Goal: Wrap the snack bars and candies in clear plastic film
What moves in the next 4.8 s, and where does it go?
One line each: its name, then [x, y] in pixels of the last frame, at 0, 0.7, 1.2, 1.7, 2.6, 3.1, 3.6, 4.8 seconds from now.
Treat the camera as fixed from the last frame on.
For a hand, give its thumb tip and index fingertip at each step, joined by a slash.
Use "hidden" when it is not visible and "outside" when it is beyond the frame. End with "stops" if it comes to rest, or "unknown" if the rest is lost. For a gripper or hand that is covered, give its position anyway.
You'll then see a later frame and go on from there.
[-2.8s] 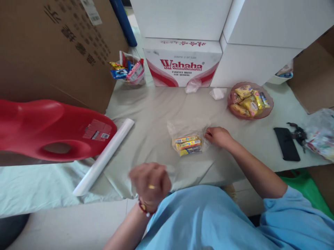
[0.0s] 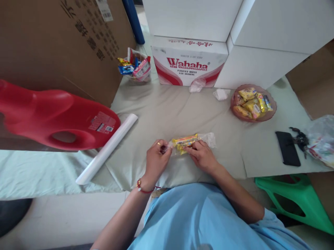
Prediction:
bundle of yellow snack bars: [185, 143] [188, 141] [182, 139] [184, 137] [190, 150] [250, 105] [245, 98] [250, 102]
clear plastic film sheet: [193, 142] [197, 142] [184, 139] [184, 136] [190, 150] [250, 105] [245, 98] [250, 102]
clear plastic bowl: [139, 70] [139, 70] [139, 70] [139, 70] [139, 70] [139, 70] [139, 70] [187, 102]
pile of assorted wrapped snacks: [134, 65] [134, 65] [134, 65] [134, 65] [134, 65] [134, 65] [134, 65] [185, 97]
left hand: [171, 146]/[170, 148] [195, 154]/[195, 140] [195, 154]/[195, 142] [176, 160]/[176, 152] [191, 151]/[188, 145] [195, 154]/[195, 153] [178, 150]/[179, 150] [179, 103]/[174, 93]
right hand: [189, 152]/[182, 149] [209, 140]/[211, 139] [189, 136]/[188, 138] [185, 150]/[182, 140] [197, 143]/[190, 142] [252, 106]/[256, 100] [245, 100]/[243, 98] [230, 143]/[226, 140]

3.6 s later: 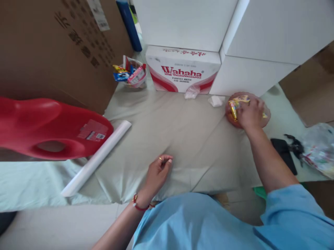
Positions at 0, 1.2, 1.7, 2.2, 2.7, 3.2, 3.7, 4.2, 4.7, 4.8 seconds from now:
bundle of yellow snack bars: [239, 106] [243, 111] [243, 111] [243, 111] [243, 111] [280, 101] [282, 92] stops
clear plastic film sheet: [239, 106] [243, 111] [243, 111] [243, 111] [243, 111] [280, 101] hidden hidden hidden hidden
pink bowl of yellow snacks: [247, 111] [247, 111] [247, 111] [247, 111] [251, 114] [280, 105] [280, 96] stops
clear plastic bowl: [134, 77] [180, 110] [176, 88] [211, 162] [203, 162] [204, 161] [202, 158] [231, 133] [251, 108] [251, 108]
pile of assorted wrapped snacks: [129, 73] [178, 104] [178, 97] [178, 100] stops
small orange cracker packet: hidden hidden [190, 107] [192, 113] stops
left hand: [170, 158]/[172, 159] [172, 111]/[167, 101] [165, 104]/[171, 99] [194, 154]/[189, 153] [183, 157]/[181, 155] [184, 154]/[183, 154] [182, 154]/[181, 154] [190, 160]/[189, 152] [150, 175]/[153, 172] [152, 175]/[155, 171]
right hand: [239, 107]/[237, 105] [225, 150]/[221, 147] [225, 150]/[220, 147] [237, 161]/[226, 153] [245, 131]/[248, 127] [271, 112]/[275, 112] [259, 108]/[253, 107] [244, 147]/[239, 145] [228, 103]/[229, 99] [219, 99]/[221, 98]

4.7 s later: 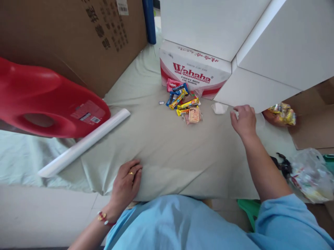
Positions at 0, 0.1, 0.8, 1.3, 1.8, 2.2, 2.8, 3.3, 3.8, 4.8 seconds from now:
clear plastic film sheet: [219, 108] [217, 108] [189, 147] [197, 145] [198, 149] [192, 145] [184, 146] [177, 148] [182, 158] [181, 157]
left hand: [139, 170]/[143, 167] [141, 170]/[145, 167] [185, 156]/[180, 150] [184, 152]/[179, 154] [189, 155]/[185, 144] [192, 151]/[192, 153] [168, 143]/[162, 144] [171, 146]/[163, 147] [155, 143]/[153, 149] [177, 168]/[185, 167]
right hand: [230, 113]/[231, 109] [221, 107]/[224, 106] [195, 153]/[192, 151] [208, 149]/[209, 147] [207, 149]/[208, 148] [202, 160]/[199, 141] [214, 145]/[212, 145] [192, 154]/[193, 142] [204, 145]/[207, 147] [186, 149]/[181, 140]

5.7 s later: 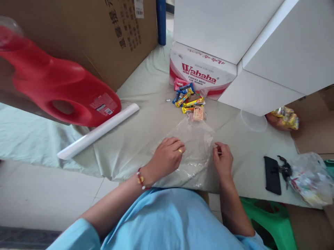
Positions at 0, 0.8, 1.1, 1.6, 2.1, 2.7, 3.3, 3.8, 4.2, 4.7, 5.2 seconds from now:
clear plastic film sheet: [190, 151] [190, 151] [190, 154] [193, 153] [190, 154] [190, 156] [185, 152] [190, 144] [189, 143] [187, 141] [192, 146]
small orange cracker packet: [198, 113] [198, 113] [198, 113] [218, 117] [188, 149] [189, 151] [193, 152] [193, 152] [193, 152] [194, 151] [191, 149]
left hand: [181, 151]/[186, 152] [176, 144]/[179, 135] [173, 148]/[175, 137] [173, 152]/[175, 141] [173, 152]/[174, 139] [172, 151]/[171, 137] [158, 183]/[165, 161] [163, 145]/[163, 148] [158, 130]/[157, 128] [185, 154]/[192, 149] [182, 154]/[187, 154]
right hand: [214, 146]/[214, 144] [216, 147]/[214, 145] [203, 125]/[209, 118] [227, 117]/[224, 121] [199, 147]/[200, 143] [193, 157]/[189, 146] [194, 194]/[193, 178] [210, 161]/[205, 161] [214, 141]/[211, 138] [187, 131]/[186, 126] [188, 155]/[183, 152]

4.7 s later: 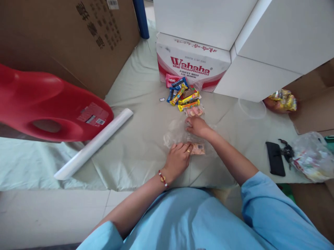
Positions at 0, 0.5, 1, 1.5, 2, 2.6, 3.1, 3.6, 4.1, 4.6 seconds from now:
clear plastic film sheet: [188, 139] [194, 144] [197, 146] [205, 147] [202, 146] [188, 138] [196, 135] [188, 145] hidden hidden
small orange cracker packet: [197, 149] [194, 147] [191, 145] [192, 144] [193, 143] [188, 139] [197, 135] [188, 144] hidden hidden
left hand: [188, 153]/[194, 146] [185, 153]/[190, 153] [178, 143]/[174, 141] [196, 149]/[201, 144] [193, 154]/[200, 143] [180, 151]/[187, 146] [180, 144]/[178, 138] [186, 145]/[188, 143] [190, 148]/[191, 149] [191, 150]/[193, 152]
right hand: [187, 129]/[185, 124] [191, 153]/[186, 151] [188, 158]/[182, 150] [195, 164]/[188, 163] [213, 147]/[213, 148] [187, 143]/[184, 142] [198, 139]/[195, 134] [189, 150]/[187, 142] unknown

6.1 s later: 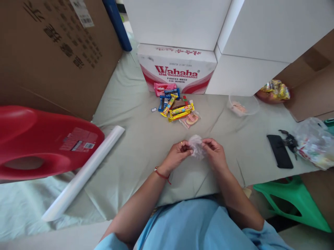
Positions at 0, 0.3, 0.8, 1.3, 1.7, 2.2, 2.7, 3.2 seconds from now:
clear plastic film sheet: [196, 147] [200, 143] [199, 141] [200, 143] [202, 145] [198, 146] [198, 145] [193, 158]
left hand: [196, 151]/[192, 149] [191, 145]/[188, 143] [179, 137]/[180, 134] [185, 139]/[185, 141] [175, 131]/[172, 137] [173, 133]/[175, 133] [186, 151]/[184, 139] [155, 158]/[152, 149]
right hand: [201, 144]/[201, 143] [213, 140]/[215, 141] [214, 142]/[215, 143] [216, 146]/[217, 146] [232, 143]/[233, 144] [195, 154]/[191, 153] [214, 141]/[215, 144] [203, 122]/[202, 120]

